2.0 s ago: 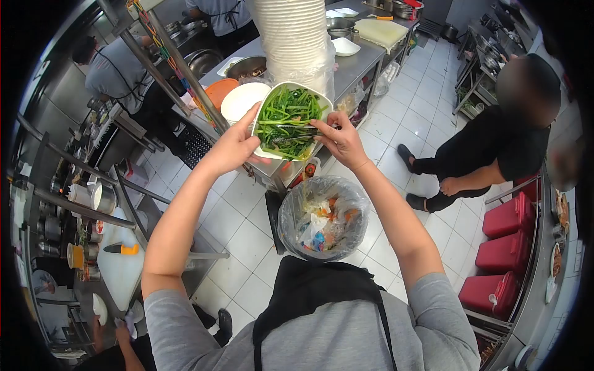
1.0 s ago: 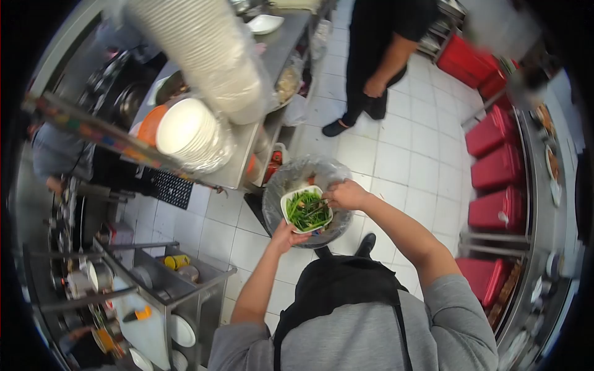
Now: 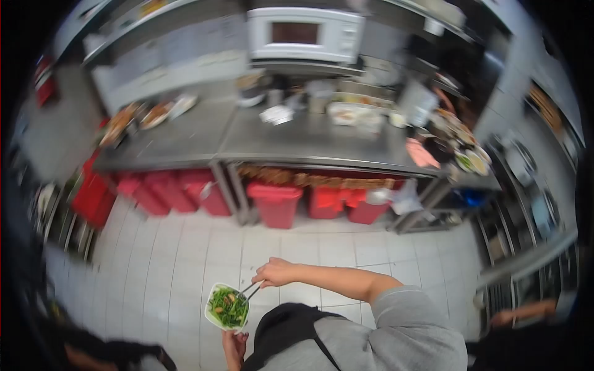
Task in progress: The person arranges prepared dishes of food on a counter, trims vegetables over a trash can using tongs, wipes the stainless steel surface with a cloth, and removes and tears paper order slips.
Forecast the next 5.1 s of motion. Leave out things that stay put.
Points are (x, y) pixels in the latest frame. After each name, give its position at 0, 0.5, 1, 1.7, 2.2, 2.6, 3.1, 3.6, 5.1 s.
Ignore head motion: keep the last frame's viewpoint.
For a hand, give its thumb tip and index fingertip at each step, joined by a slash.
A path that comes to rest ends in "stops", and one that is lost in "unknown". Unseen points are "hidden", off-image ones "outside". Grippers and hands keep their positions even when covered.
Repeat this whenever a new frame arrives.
square white dish of leafy greens: (227, 307) (300, 207) (381, 163) (424, 155) (476, 160) (492, 183) (490, 184) (488, 181) (489, 175)
metal tongs: (249, 291) (390, 165) (428, 132) hidden hidden hidden hidden hidden hidden
left hand: (233, 330)/(227, 321) (291, 222)/(291, 212) (373, 167)/(373, 162) (425, 153)/(422, 150) (471, 161)/(470, 159) (491, 181)/(487, 179) (481, 177)/(476, 183) (475, 177)/(472, 181) (456, 152)/(452, 139)
right hand: (262, 289)/(253, 282) (398, 173)/(400, 166) (432, 140)/(433, 140) (440, 127)/(435, 126) (490, 164)/(481, 159) (499, 189)/(497, 188) (497, 190)/(495, 187) (498, 179)/(495, 185) (497, 180)/(494, 175)

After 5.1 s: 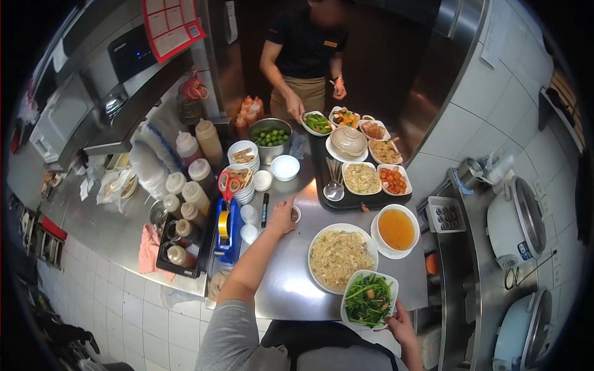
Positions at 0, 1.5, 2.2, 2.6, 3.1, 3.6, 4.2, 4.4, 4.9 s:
square white dish of leafy greens: (368, 300) (350, 306) (335, 306) (277, 293) (272, 280) stops
brown wiping cloth: (217, 284) (288, 242) (237, 298) (220, 288) (220, 285) (220, 291) (219, 299) stops
white paper order slip: (176, 137) (176, 137) (176, 137) (176, 137) (176, 137) (176, 137) (176, 137) (299, 174) (239, 196)
small cup of brown sauce: (294, 214) hidden hidden hidden (289, 198) stops
left hand: (294, 226)/(293, 194) (284, 228)/(281, 226) (263, 277)/(252, 262) (237, 295)/(223, 283) (238, 294)/(224, 282) unknown
right hand: (385, 320)/(391, 298) (370, 325)/(374, 301) (358, 324)/(358, 297) (298, 306)/(298, 286) (337, 297)/(340, 287) (339, 309)/(336, 301) (300, 169)/(305, 156) (308, 169)/(312, 159) (290, 196)/(285, 187)

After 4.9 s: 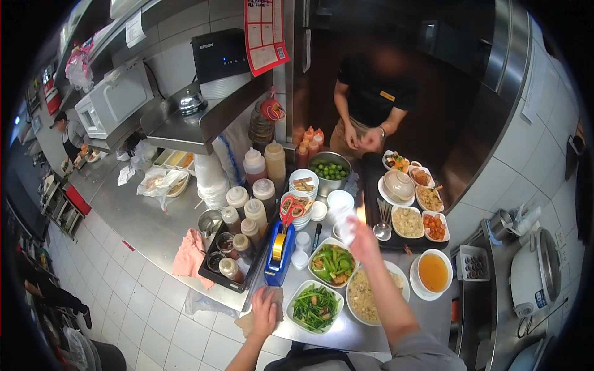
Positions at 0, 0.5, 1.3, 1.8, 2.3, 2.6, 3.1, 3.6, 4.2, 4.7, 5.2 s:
white paper order slip: (346, 226) (264, 308) (273, 308) (274, 304) (273, 305) (273, 306) stops
white bowl of wooden clothespins: (297, 205) (297, 205) (290, 203) (296, 206) (295, 206) (292, 194) (262, 213) (170, 234) (176, 223) stops
small empty white bowl: (340, 202) (340, 202) (340, 202) (340, 202) (340, 202) (340, 202) (340, 202) (340, 202) (340, 201) (340, 200) (303, 176)
left hand: (279, 306)/(274, 292) (264, 307)/(266, 309) (271, 311)/(269, 306) (273, 308)/(271, 307) (273, 309)/(271, 310) (271, 307)/(269, 311) (272, 309)/(269, 309) (275, 315)/(276, 315) (274, 310)/(273, 314) stops
right hand: (350, 230)/(346, 221) (307, 209)/(302, 207) (287, 207)/(284, 190) (299, 219)/(285, 192) (301, 218)/(286, 199) (300, 210)/(283, 182) (276, 225)/(235, 204) (176, 244)/(159, 231) (255, 200)/(243, 190) (342, 213)/(342, 209) (309, 189)/(305, 187)

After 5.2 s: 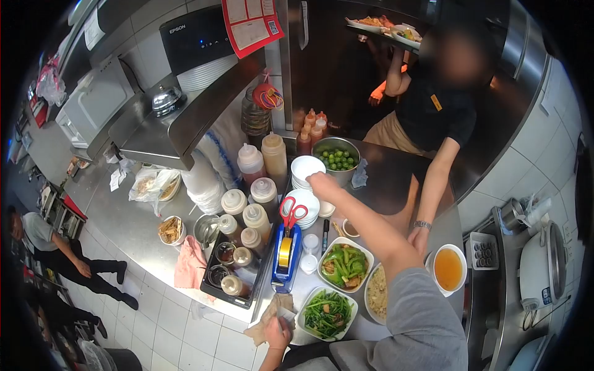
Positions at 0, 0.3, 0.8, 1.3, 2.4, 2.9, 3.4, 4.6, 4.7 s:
small cup of brown sauce: (350, 228) (350, 228) (350, 228) (350, 228) (350, 228) (350, 228) (345, 218) (338, 202) (338, 202)
tiny empty white sauce dish: (326, 208) (326, 208) (340, 196) (303, 203) hidden hidden (303, 203) stops
black marker pen: (325, 236) (325, 236) (325, 236) (325, 236) (325, 236) (325, 236) (325, 236) (299, 196) (294, 197)
wooden clothespin: (337, 229) (337, 229) (337, 229) hidden (161, 230) (178, 258) stops
right hand: (315, 184)/(310, 183) (338, 182)/(337, 174) (340, 198)/(339, 194) (313, 199)/(314, 195) (166, 230)/(166, 226) (276, 212)/(267, 204) (341, 227)/(347, 208) (294, 204)/(297, 189) (289, 206)/(291, 194)

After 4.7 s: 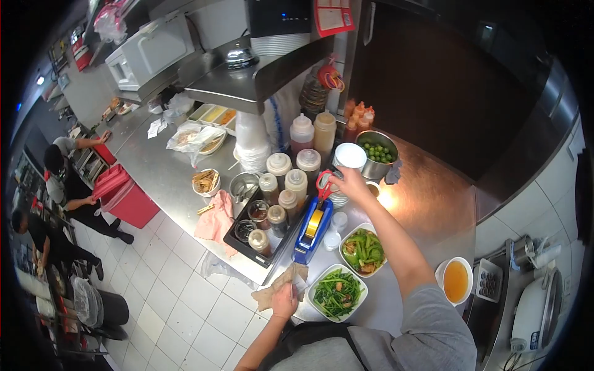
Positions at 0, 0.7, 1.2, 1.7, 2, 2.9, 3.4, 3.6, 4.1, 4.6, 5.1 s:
red-handled scissors: (325, 184) (322, 180) (305, 215) (300, 225) stops
black marker pen: (336, 173) (350, 162) (326, 190) (329, 179) (333, 178) (326, 197) stops
square white dish of sliced green vegetables and meat: (364, 250) (364, 250) (364, 250) (364, 250) (364, 250) (364, 250) (364, 250) (364, 250) (379, 241) (414, 197) (414, 197)
right hand: (331, 179)/(334, 168) (328, 170)/(320, 167) (318, 194)/(312, 189) (319, 184)/(318, 179) (324, 182)/(321, 176) (303, 259)/(317, 238) (346, 221)/(346, 202) (382, 229)/(385, 220) (402, 247)/(397, 247) (418, 222)/(410, 224) (372, 284)/(365, 281)

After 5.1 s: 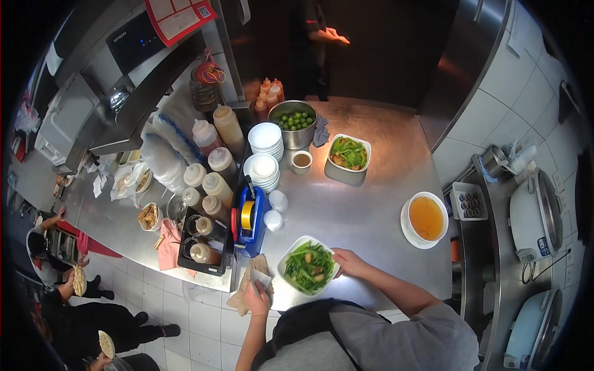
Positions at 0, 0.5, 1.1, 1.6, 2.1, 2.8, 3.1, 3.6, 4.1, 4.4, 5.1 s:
square white dish of leafy greens: (308, 265) (345, 190) (349, 184) stops
brown wiping cloth: (250, 283) (250, 283) (250, 283) (250, 283) (250, 283) (250, 283) (250, 283) (250, 283) (250, 283) (250, 283) (310, 241)
white paper order slip: (261, 280) (260, 280) (257, 282) (261, 279) (262, 279) (256, 282) (257, 283) (260, 280) (260, 279) (245, 285) (236, 325)
bowl of orange soup on a saucer: (425, 218) (425, 218) (425, 218) (422, 201) (416, 169) (413, 162) stops
wooden clothespin: hidden hidden hidden hidden (437, 213) (439, 215) (443, 199) (438, 178) (437, 179) (431, 184) (431, 184)
left hand: (258, 281)/(259, 284) (257, 281)/(258, 284) (257, 281)/(257, 282) (258, 281)/(258, 283) (259, 281)/(258, 284) (255, 281)/(251, 277) (257, 280)/(254, 279) (259, 279)/(254, 276) (257, 281)/(257, 283) (243, 286)/(247, 283) (234, 324)/(241, 319)
right hand: (333, 253)/(325, 252) (362, 201)/(356, 200) (420, 251)/(426, 248) (421, 230)/(429, 222) (416, 194)/(420, 189) (427, 201)/(428, 199) (442, 203)/(442, 205) (441, 181)/(439, 180) (436, 184)/(438, 186) (312, 249)/(310, 247) (295, 227)/(296, 209)

